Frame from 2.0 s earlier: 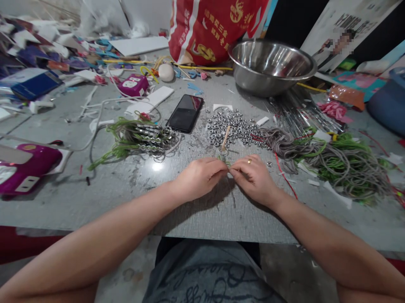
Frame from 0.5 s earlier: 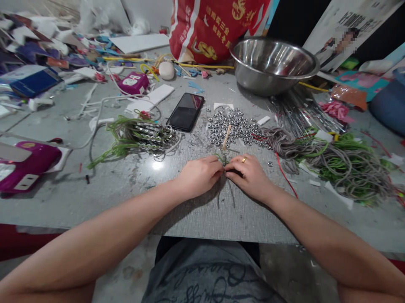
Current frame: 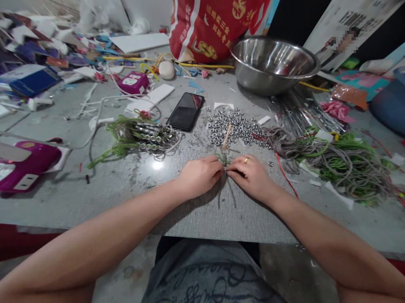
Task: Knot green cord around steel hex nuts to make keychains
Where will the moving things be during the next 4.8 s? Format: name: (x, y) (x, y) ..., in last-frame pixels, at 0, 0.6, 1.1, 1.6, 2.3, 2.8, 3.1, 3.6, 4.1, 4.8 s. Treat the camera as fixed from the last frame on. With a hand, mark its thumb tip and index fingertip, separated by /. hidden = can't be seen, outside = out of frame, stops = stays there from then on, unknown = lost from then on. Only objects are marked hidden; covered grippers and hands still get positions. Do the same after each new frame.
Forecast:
left hand: (219, 171)/(219, 174) (223, 175)/(222, 172) (221, 173)/(222, 171) (221, 173)/(222, 171) (220, 175)/(221, 173) (219, 175)/(222, 175) (221, 171)/(222, 172) (222, 171)/(223, 172) (222, 172)/(223, 172) (209, 171)/(222, 170)
right hand: (228, 172)/(226, 172) (229, 172)/(227, 176) (239, 166)/(236, 170) (248, 159)/(244, 159) (229, 183)/(230, 187) (227, 169)/(225, 171) (226, 176)/(223, 172) (228, 169)/(227, 171) (226, 178)/(228, 161) (231, 177)/(226, 171)

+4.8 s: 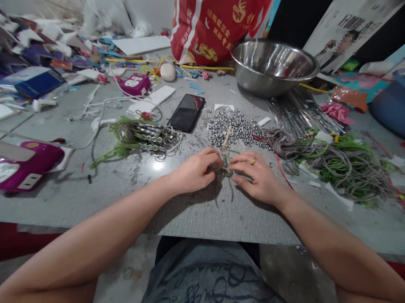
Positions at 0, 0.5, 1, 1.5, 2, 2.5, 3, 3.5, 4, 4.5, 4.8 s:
left hand: (210, 172)/(222, 171) (213, 177)/(226, 180) (224, 176)/(235, 161) (227, 170)/(232, 154) (226, 173)/(230, 164) (227, 170)/(227, 169) (223, 165)/(222, 169) (220, 168)/(223, 171) (220, 172)/(224, 174) stops
right hand: (231, 177)/(226, 171) (218, 203)/(217, 206) (230, 174)/(228, 178) (234, 168)/(228, 161) (230, 170)/(229, 173) (230, 169)/(228, 173) (225, 172)/(226, 172) (221, 177)/(224, 173) (224, 176)/(225, 174) (227, 173)/(226, 173) (225, 181)/(222, 180)

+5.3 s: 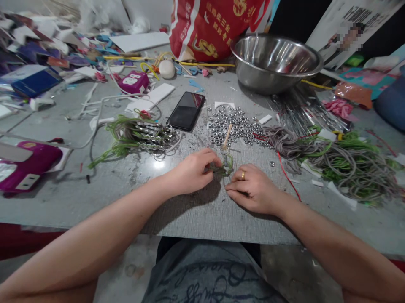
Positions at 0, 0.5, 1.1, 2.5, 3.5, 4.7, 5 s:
left hand: (207, 171)/(219, 169) (225, 178)/(224, 158) (225, 180)/(215, 151) (213, 167)/(215, 169) (214, 176)/(219, 169) (217, 172)/(212, 171) (217, 176)/(213, 177)
right hand: (228, 192)/(227, 194) (228, 187)/(225, 186) (226, 181)/(233, 157) (232, 166)/(229, 169) (232, 172)/(226, 171) (231, 173)/(233, 177) (231, 178)/(235, 182)

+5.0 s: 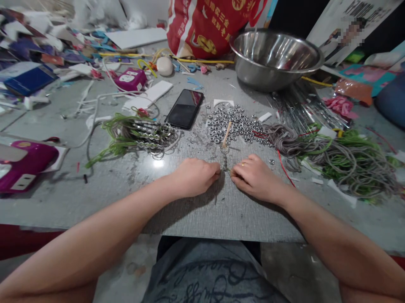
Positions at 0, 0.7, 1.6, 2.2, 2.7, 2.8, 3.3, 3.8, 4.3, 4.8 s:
green and grey knotted cord keychain: (225, 164) (225, 164) (226, 162) (229, 149) (218, 152) (217, 155) (166, 133) (152, 133) hidden hidden
thin metal pin: (232, 149) (232, 149) hidden hidden (231, 148) (245, 144) (235, 149) stops
bundle of grey cords: (320, 152) (320, 152) (320, 152) (320, 152) (320, 152) (320, 152) (320, 152) (320, 152) (320, 152) (336, 157)
left hand: (216, 175)/(212, 176) (216, 179)/(211, 179) (216, 160)/(206, 169) (210, 150)/(214, 143) (222, 161)/(227, 154) (221, 160)/(224, 163) (168, 112)/(166, 129) (150, 112)/(144, 124) (151, 112)/(155, 103) (191, 132)/(196, 132)
right hand: (231, 176)/(235, 180) (230, 181)/(235, 186) (229, 147)/(230, 151) (239, 122)/(239, 126) (233, 145)/(237, 146) (244, 142)/(247, 145) (240, 155)/(240, 152) (241, 158)/(238, 154) (292, 129)/(288, 127) (287, 130)/(283, 133)

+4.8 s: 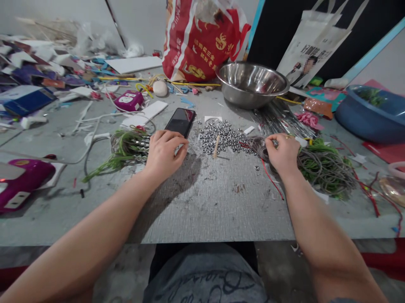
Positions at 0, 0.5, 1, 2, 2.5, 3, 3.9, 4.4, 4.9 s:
single grey cord: hidden hidden (227, 161) hidden hidden (104, 110) (227, 173) (211, 153) (205, 155)
bundle of grey cords: (305, 162) (293, 157) stops
left hand: (185, 146)/(189, 146) (211, 164)/(212, 161) (224, 165)/(223, 169) unknown
right hand: (267, 141)/(264, 143) (235, 162)/(232, 166) (230, 165)/(228, 168) (256, 147)/(251, 147) (259, 146)/(255, 147) (270, 136)/(267, 137) (229, 165)/(228, 141) (233, 165)/(231, 167) (253, 155)/(253, 165)

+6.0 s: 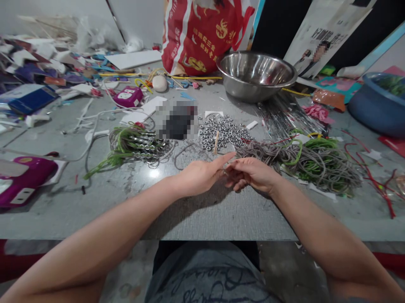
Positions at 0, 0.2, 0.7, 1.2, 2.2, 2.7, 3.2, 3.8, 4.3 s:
single grey cord: (193, 151) (193, 151) (193, 151) (229, 161) (229, 146) (211, 159) (219, 160) stops
single green cord: hidden hidden hidden hidden hidden hidden (298, 137) (243, 152) (227, 157)
right hand: (228, 166)/(226, 172) (226, 168)/(225, 175) (224, 172)/(229, 178) (245, 156)/(243, 168) (271, 130)/(273, 144) (238, 153)/(246, 164) (291, 139)/(300, 141) (242, 156)/(239, 140) (235, 162)/(228, 150)

